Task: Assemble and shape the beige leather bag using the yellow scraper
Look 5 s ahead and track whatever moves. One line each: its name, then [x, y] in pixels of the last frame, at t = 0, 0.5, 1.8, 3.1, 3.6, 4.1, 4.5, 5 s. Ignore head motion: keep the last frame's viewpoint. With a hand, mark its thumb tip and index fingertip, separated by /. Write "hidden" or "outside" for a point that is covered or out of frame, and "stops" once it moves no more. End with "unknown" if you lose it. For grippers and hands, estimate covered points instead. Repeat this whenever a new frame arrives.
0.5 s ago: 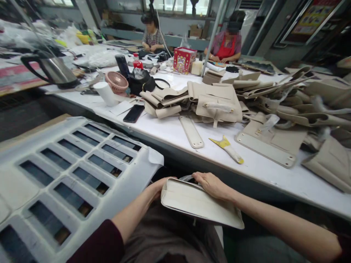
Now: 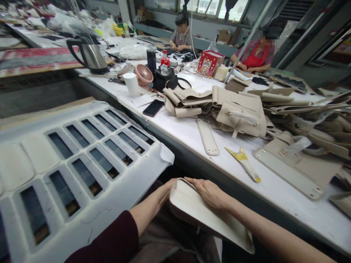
beige leather bag: [208, 216] [217, 217] [211, 210] [213, 209] [212, 208] [216, 212] [217, 214] [215, 211]
right hand: [194, 181]/[184, 180] [196, 185]/[187, 177] [237, 209]/[222, 201] unknown

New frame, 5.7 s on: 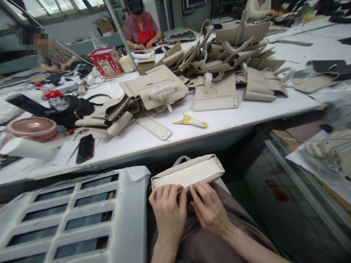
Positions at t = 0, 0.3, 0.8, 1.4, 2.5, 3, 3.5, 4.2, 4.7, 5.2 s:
yellow scraper: [191, 121] [191, 121] [191, 121] [191, 121] [224, 178] [227, 178] [230, 179] [238, 190] [233, 192] [218, 187]
left hand: [183, 190]/[182, 191] [171, 195]/[170, 195] [163, 196]/[152, 187] [161, 191]/[151, 182] [230, 146]/[230, 161] [235, 152]/[230, 172] [223, 173]/[229, 173] [224, 172]/[230, 169] [224, 171]/[230, 165] [227, 170]/[234, 158]
right hand: [195, 202]/[191, 188] [186, 205]/[180, 192] [177, 209]/[169, 196] [179, 202]/[169, 192] [217, 170]/[212, 172] unknown

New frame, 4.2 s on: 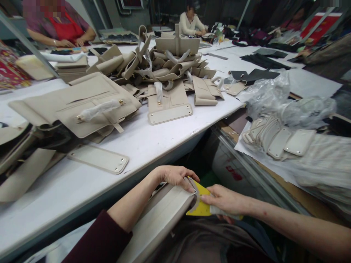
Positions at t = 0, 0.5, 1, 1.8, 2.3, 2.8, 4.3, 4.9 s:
yellow scraper: [211, 205] [206, 208] [192, 212] [186, 172] [175, 172] hidden [190, 168] [190, 170]
left hand: [195, 195]/[200, 183] [195, 195]/[198, 178] [196, 195]/[200, 169] [180, 177]/[183, 182] [178, 176]/[180, 189] [183, 180]/[184, 177] [183, 179]/[180, 166] [181, 178]/[183, 176]
right hand: [200, 198]/[206, 207] [193, 197]/[202, 212] [182, 194]/[187, 217] [178, 172]/[175, 186] [168, 173]/[169, 180] unknown

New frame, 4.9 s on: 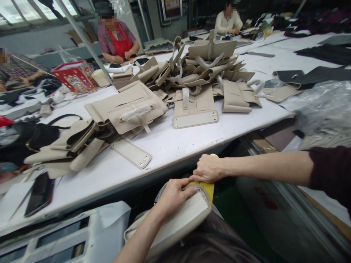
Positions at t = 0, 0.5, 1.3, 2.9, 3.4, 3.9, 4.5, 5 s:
beige leather bag: [173, 224] [171, 228] [173, 223] hidden hidden [174, 215] [158, 229] [162, 233]
yellow scraper: [207, 183] [209, 191] [215, 184] [124, 219] [124, 222] [125, 222] [128, 219] [140, 224]
left hand: [196, 189]/[199, 187] [198, 192]/[196, 197] [196, 190]/[197, 192] unknown
right hand: [191, 179]/[201, 178] [193, 184]/[200, 184] [203, 170]/[209, 183] [99, 241]/[122, 217] [102, 250]/[123, 222] [105, 246]/[124, 222] [108, 241]/[126, 221] [117, 233]/[139, 220]

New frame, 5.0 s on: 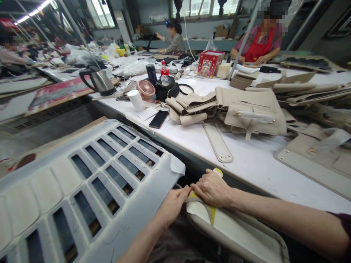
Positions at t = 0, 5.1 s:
left hand: [190, 187]/[198, 197] [211, 181]/[207, 195]

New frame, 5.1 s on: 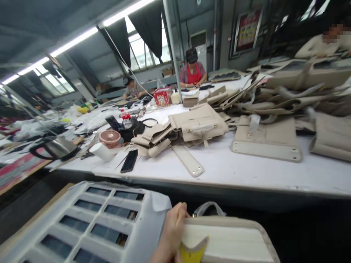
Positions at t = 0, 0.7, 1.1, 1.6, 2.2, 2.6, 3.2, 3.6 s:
beige leather bag: [225, 241] [226, 227] [225, 242] [219, 241] [209, 240] [222, 235] [216, 231] [216, 231]
yellow scraper: hidden hidden outside [245, 164] [247, 166] stops
beige studded base panel: [188, 160] [188, 160] [188, 160] [188, 160] [188, 160] [186, 160] outside [230, 260]
left hand: [184, 203]/[188, 220] [192, 204]/[191, 209] [163, 204]/[177, 202] [176, 232]/[177, 216] [188, 235]/[185, 211] [170, 227]/[169, 207] outside/[184, 253] [183, 242]/[177, 255]

